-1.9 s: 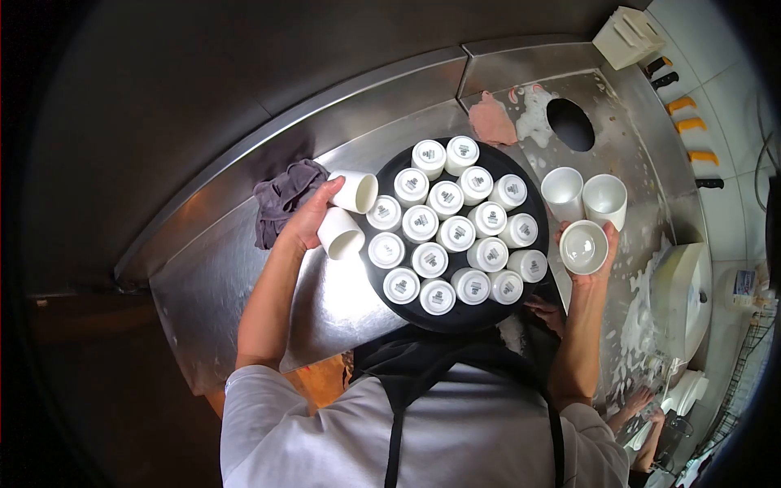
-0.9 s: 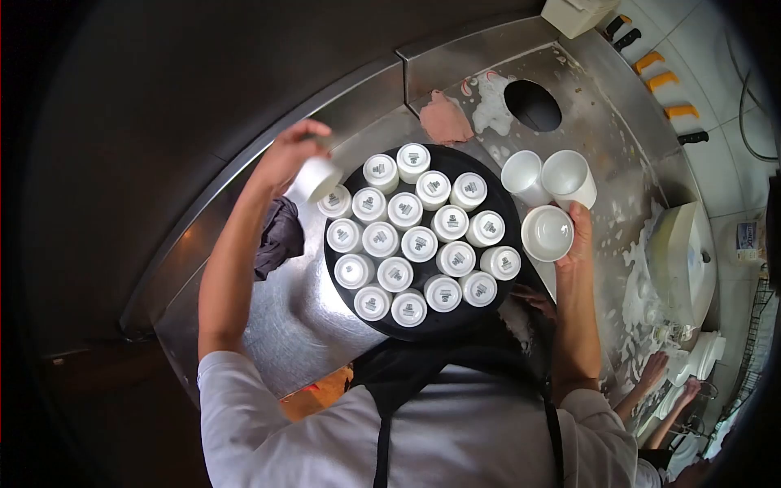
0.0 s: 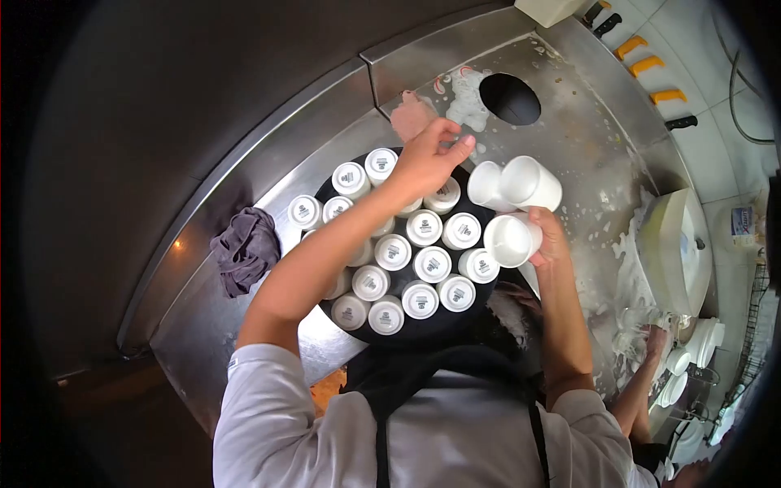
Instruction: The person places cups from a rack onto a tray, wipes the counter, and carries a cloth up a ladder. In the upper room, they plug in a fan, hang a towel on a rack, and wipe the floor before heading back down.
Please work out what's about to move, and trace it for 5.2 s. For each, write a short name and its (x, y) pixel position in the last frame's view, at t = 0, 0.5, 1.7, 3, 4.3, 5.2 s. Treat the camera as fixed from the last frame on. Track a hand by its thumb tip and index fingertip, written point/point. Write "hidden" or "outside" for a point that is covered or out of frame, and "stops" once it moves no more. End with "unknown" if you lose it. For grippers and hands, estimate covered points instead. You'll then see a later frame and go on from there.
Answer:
white ceramic cup: (375, 172) (418, 164) (418, 164) (418, 164) hidden hidden
white ceramic cup: (489, 185) (428, 176) hidden hidden hidden hidden
white ceramic cup: (530, 184) (453, 213) (473, 190) (473, 190) hidden hidden
white ceramic cup: (512, 239) (436, 262) (357, 326) (424, 340) hidden hidden
purple-grey cloth: (246, 250) (246, 250) (246, 250) (246, 250) (352, 475) (206, 439)
left hand: (470, 139)/(459, 130) (394, 195)/(446, 198) (317, 331)/(341, 289) (440, 351)/(431, 342) outside outside/(250, 487)
right hand: (527, 212)/(511, 193) (433, 259)/(443, 185) (511, 236)/(473, 171) (474, 310)/(477, 311) outside (170, 487)/outside

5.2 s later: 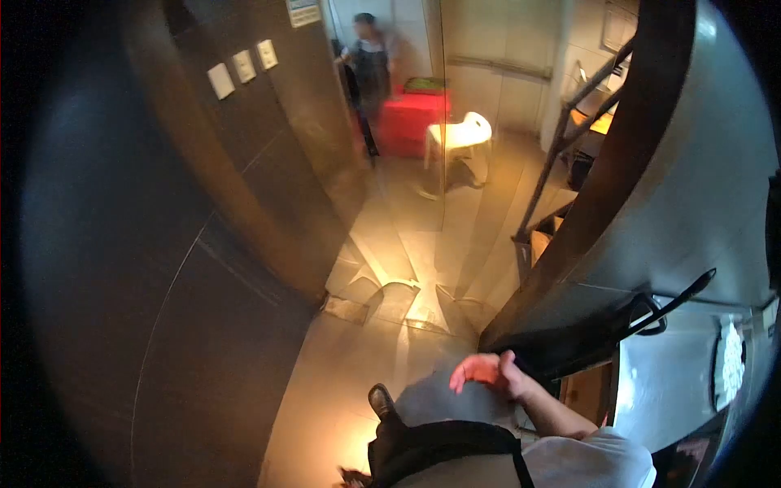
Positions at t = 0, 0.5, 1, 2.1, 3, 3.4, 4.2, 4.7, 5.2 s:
purple-grey cloth: (464, 360) (405, 254) (359, 90) (601, 172) (703, 146) (721, 156) (724, 94) hidden hidden
left hand: (345, 431)/(350, 435) (390, 227)/(410, 211) (369, 65)/(362, 63) (591, 121)/(600, 121) (718, 100)/(726, 119) (741, 113)/(744, 133) unknown
right hand: (515, 354)/(457, 380) (450, 195)/(453, 191) (523, 133)/(553, 137) (611, 136)/(613, 140) (723, 115)/(733, 132) unknown

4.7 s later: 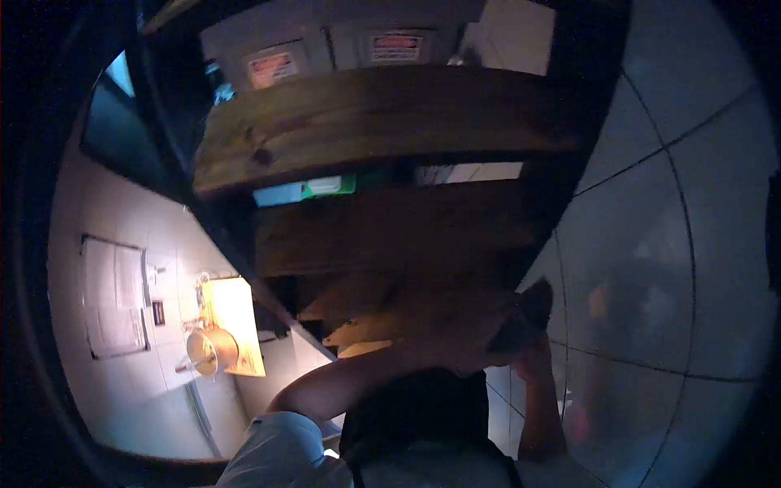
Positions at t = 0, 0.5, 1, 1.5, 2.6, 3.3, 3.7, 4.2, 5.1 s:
purple-grey cloth: (522, 320) (491, 202) outside hidden outside hidden hidden hidden hidden
left hand: (516, 345)/(522, 324) (477, 187)/(474, 175) outside unknown
right hand: (513, 338)/(510, 314) (582, 200)/(559, 199) unknown

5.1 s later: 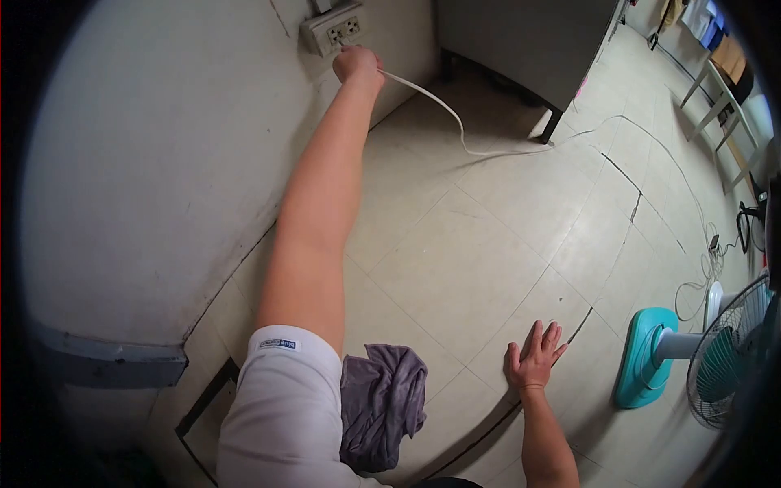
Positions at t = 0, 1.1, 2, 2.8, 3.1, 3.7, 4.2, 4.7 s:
white power cord with plug: (360, 59) (366, 44) (365, 33) stops
teal standing fan: (693, 351) (693, 351) (693, 351) (693, 351) (693, 351) (693, 351) (712, 327) (688, 392)
left hand: (351, 46)/(362, 45) (349, 37)/(365, 35) (427, 167)/(413, 154) (532, 458)/(530, 427) (533, 458)/(533, 430) (530, 453)/(536, 428) (645, 401)/(658, 375) (608, 447)/(626, 423)

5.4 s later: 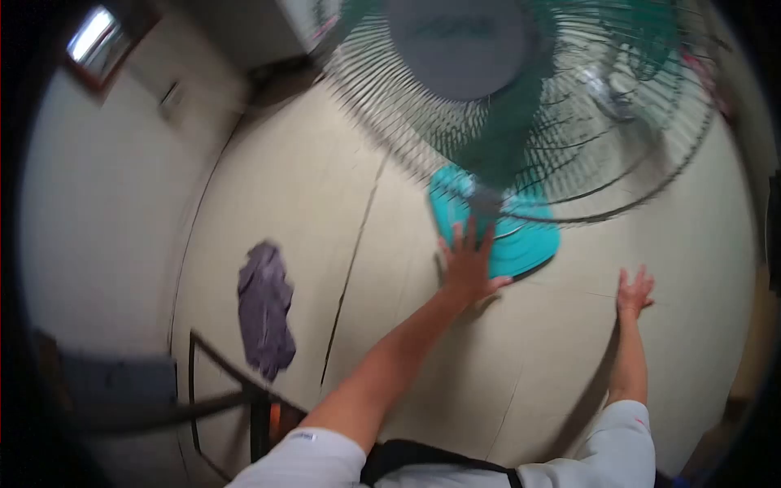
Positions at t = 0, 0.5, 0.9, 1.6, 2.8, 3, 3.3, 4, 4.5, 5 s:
purple-grey cloth: (266, 309) (263, 313) (361, 347) (403, 311) (418, 442) outside outside outside hidden hidden
teal standing fan: (500, 122) (518, 95) stops
left hand: (502, 278)/(486, 225) (306, 294)/(291, 282) (401, 379)/(397, 360) (581, 249)/(580, 215) (327, 421)/(362, 383) (330, 475)/(313, 447) outside outside/(64, 372) unknown
right hand: (623, 272)/(645, 267) (622, 268)/(644, 263) (625, 287)/(633, 287) (643, 270)/(663, 267) (473, 450)/(502, 361) outside/(423, 452) (423, 470)/(412, 452) (662, 418)/(673, 418) unknown

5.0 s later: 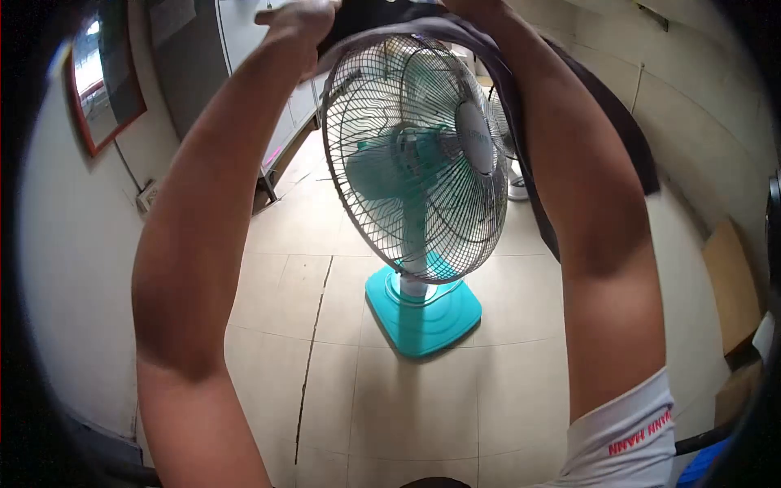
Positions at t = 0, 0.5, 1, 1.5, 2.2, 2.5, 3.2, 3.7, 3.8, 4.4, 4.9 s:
purple-grey cloth: (525, 61) (491, 139) (504, 137) (464, 93) (418, 263) (418, 263) (418, 263) hidden hidden hidden hidden
left hand: outside/(308, 6) (365, 71)/(365, 70) (386, 105)/(387, 98) outside (316, 463)/(298, 447) (322, 465)/(303, 449) (314, 457)/(299, 441) (315, 464)/(297, 448) (313, 478)/(293, 462) (315, 465)/(299, 451) (313, 463)/(298, 451)
right hand: outside (473, 81)/(467, 73) (501, 41)/(497, 37) (575, 25)/(570, 22) (512, 446)/(520, 436) (517, 443)/(526, 435) outside unknown

